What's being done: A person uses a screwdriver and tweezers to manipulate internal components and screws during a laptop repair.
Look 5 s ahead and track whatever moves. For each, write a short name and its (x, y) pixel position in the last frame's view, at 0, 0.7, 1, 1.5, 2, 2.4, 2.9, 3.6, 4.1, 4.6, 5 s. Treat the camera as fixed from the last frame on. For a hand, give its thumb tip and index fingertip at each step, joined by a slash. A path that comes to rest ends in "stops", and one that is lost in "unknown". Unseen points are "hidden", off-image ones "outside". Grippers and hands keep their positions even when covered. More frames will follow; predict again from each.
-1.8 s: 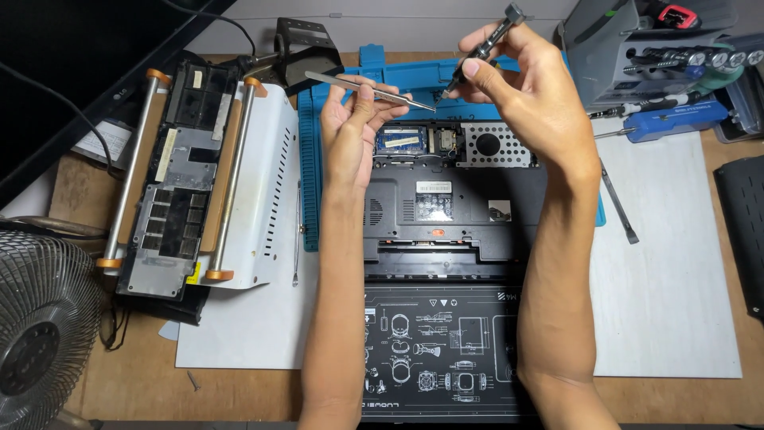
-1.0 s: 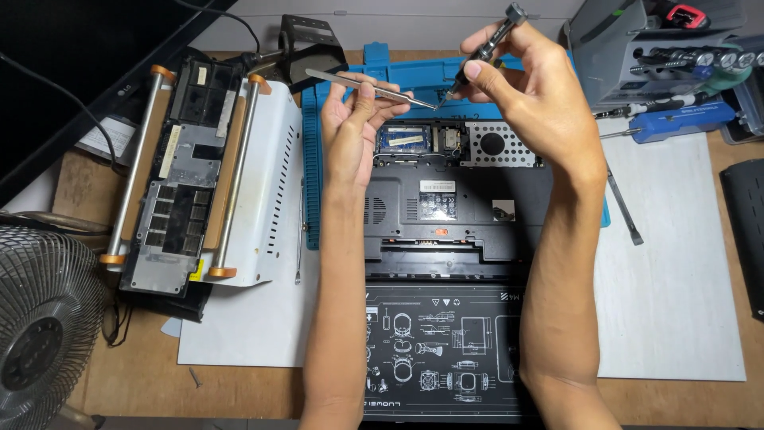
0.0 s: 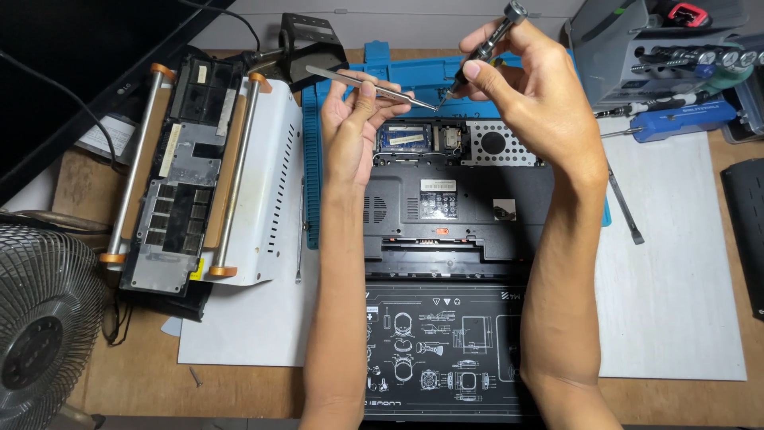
black precision screwdriver with silver cap: (480, 54) (473, 57) (473, 57) (474, 57) (474, 57) (473, 59) (472, 60) (569, 59) (625, 90) (617, 102) (609, 104)
right hand: (466, 63)/(466, 47) (460, 71)/(457, 55) (456, 70)/(458, 55) (460, 70)/(459, 57) (458, 70)/(460, 55) (457, 71)/(459, 57) (458, 71)/(460, 59) (561, 67)/(575, 32) (612, 93)/(676, 77) (606, 102)/(667, 92) (594, 107)/(651, 93)

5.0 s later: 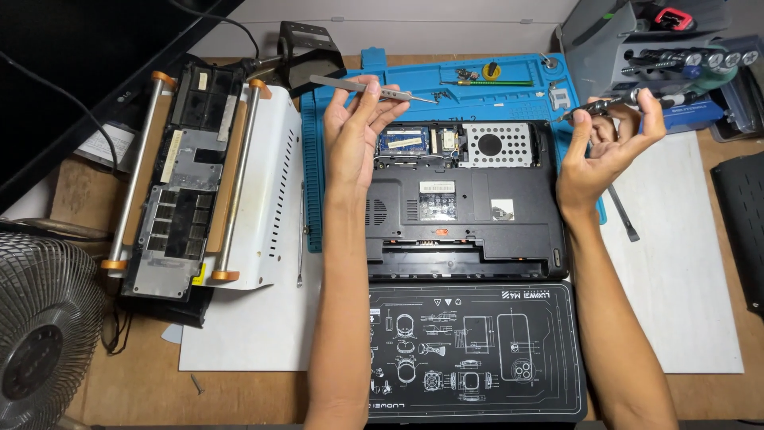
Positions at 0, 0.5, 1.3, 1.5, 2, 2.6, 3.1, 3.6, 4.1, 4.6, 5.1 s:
black precision screwdriver with silver cap: (600, 106) (594, 106) (589, 101) (582, 100) (574, 103) stops
silver metal tweezers: (371, 90) (376, 90) (370, 90) (371, 89) (367, 89) (371, 91) (370, 91) (368, 90) (377, 92) (386, 95) (388, 96)
left hand: (375, 87)/(377, 82) (382, 88)/(383, 82) (376, 88)/(374, 82) (375, 87)/(373, 81) (373, 87)/(374, 82) (376, 89)/(377, 83) (375, 90)/(376, 83) (371, 87)/(374, 82) (383, 89)/(387, 80) (384, 90)/(389, 83) (390, 94)/(388, 89)
right hand: (586, 109)/(640, 95) (583, 110)/(628, 96) (587, 109)/(620, 85) (580, 109)/(609, 85) (564, 108)/(598, 88) (574, 109)/(604, 79) (568, 111)/(598, 84) (561, 110)/(592, 90) stops

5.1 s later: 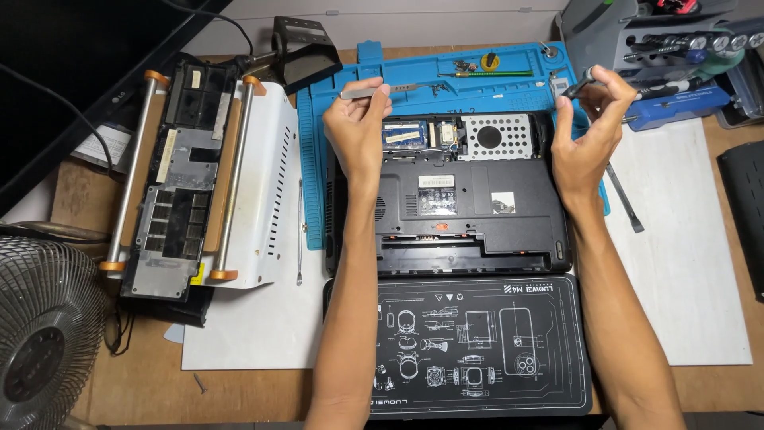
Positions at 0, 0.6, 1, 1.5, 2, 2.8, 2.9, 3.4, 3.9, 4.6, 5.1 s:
silver metal tweezers: (384, 90) (407, 96) (411, 96) (413, 96) (413, 98) (413, 92) (419, 96) (470, 115) (485, 119) stops
left hand: (386, 87)/(384, 82) (414, 98)/(414, 84) (418, 97)/(418, 82) (420, 100)/(418, 84) (419, 100)/(418, 90) (406, 88)/(415, 87) (409, 85)/(420, 86) (470, 111)/(473, 120) (474, 127)/(493, 98) (484, 127)/(484, 126) (486, 129)/(484, 130)
right hand: (567, 99)/(594, 75) (562, 97)/(593, 79) (573, 98)/(602, 71) (559, 98)/(596, 85) (568, 100)/(592, 74) (563, 100)/(595, 76) (563, 100)/(595, 76) (561, 101)/(593, 77) (563, 101)/(593, 78) (563, 99)/(595, 71) (563, 98)/(608, 63)

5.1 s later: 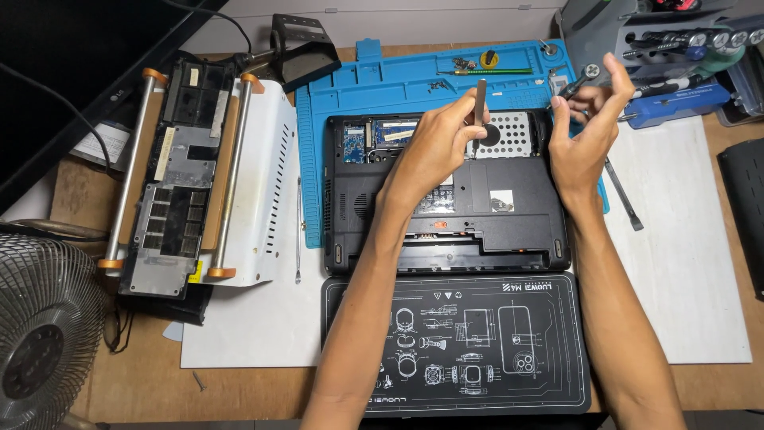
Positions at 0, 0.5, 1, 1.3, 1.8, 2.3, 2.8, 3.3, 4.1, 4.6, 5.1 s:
black precision screwdriver with silver cap: (572, 88) (555, 91) (535, 100) (533, 102) (526, 106) stops
silver metal tweezers: (480, 113) (441, 97) (433, 97) (434, 97) (434, 98) (438, 96) (420, 89) (420, 90) (429, 92) (438, 97) (437, 97)
left hand: (484, 127)/(483, 128) (458, 101)/(455, 98) (447, 99)/(444, 94) (448, 100)/(445, 94) (449, 101)/(445, 96) (454, 100)/(452, 93) (435, 90)/(431, 85) (435, 93)/(433, 87) (443, 96)/(441, 91) (452, 103)/(450, 95) (453, 102)/(452, 98)
right hand: (563, 96)/(607, 60) (549, 96)/(558, 78) (527, 108)/(534, 90) (524, 109)/(532, 91) (520, 111)/(529, 95) stops

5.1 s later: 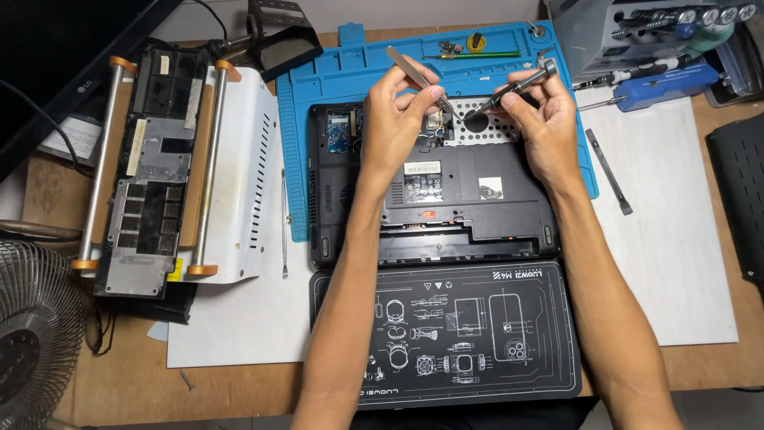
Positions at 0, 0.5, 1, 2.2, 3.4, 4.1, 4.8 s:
black precision screwdriver with silver cap: (511, 91) (516, 88) (528, 86) (506, 101) (630, 145) (624, 150) (619, 149)
silver metal tweezers: (423, 82) (378, 80) (393, 69) (494, 80) (629, 144) (631, 147) (621, 149)
left hand: (439, 87)/(438, 83) (388, 79)/(385, 86) (396, 72)/(395, 68) (488, 96)/(495, 96) (412, 82)/(409, 85) (339, 84)/(330, 90) (345, 86)/(334, 90)
right hand: (504, 95)/(513, 78) (508, 94)/(515, 77) (525, 84)/(524, 71) (496, 106)/(505, 115) (621, 149)/(630, 140) (615, 151)/(633, 138) (609, 151)/(620, 149)

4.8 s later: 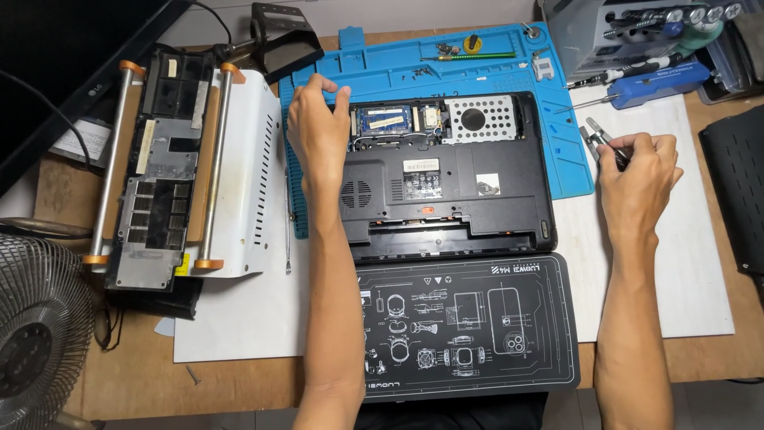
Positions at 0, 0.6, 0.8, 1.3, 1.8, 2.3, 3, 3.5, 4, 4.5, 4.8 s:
black precision screwdriver with silver cap: (612, 147) (632, 136) (621, 144) (526, 92) (421, 55) (421, 64) (446, 77) (477, 86) (584, 196) (601, 236) (595, 235)
left hand: (345, 88)/(334, 92) (347, 91)/(335, 93) (347, 91)/(335, 93) (350, 93)/(338, 95) (353, 97)/(339, 97) (379, 98)/(368, 93) (408, 104)/(412, 107) (437, 118)/(439, 117) (491, 146)/(484, 114) (482, 146)/(474, 121) (481, 144)/(472, 121)
right hand: (602, 149)/(613, 147) (632, 131)/(642, 128) (622, 134)/(629, 131) (536, 92)/(545, 90) (418, 54)/(422, 50) (427, 60)/(430, 54) (456, 70)/(470, 71) (477, 83)/(499, 76) (588, 196)/(643, 185) (609, 236)/(643, 237) (602, 235)/(632, 239)

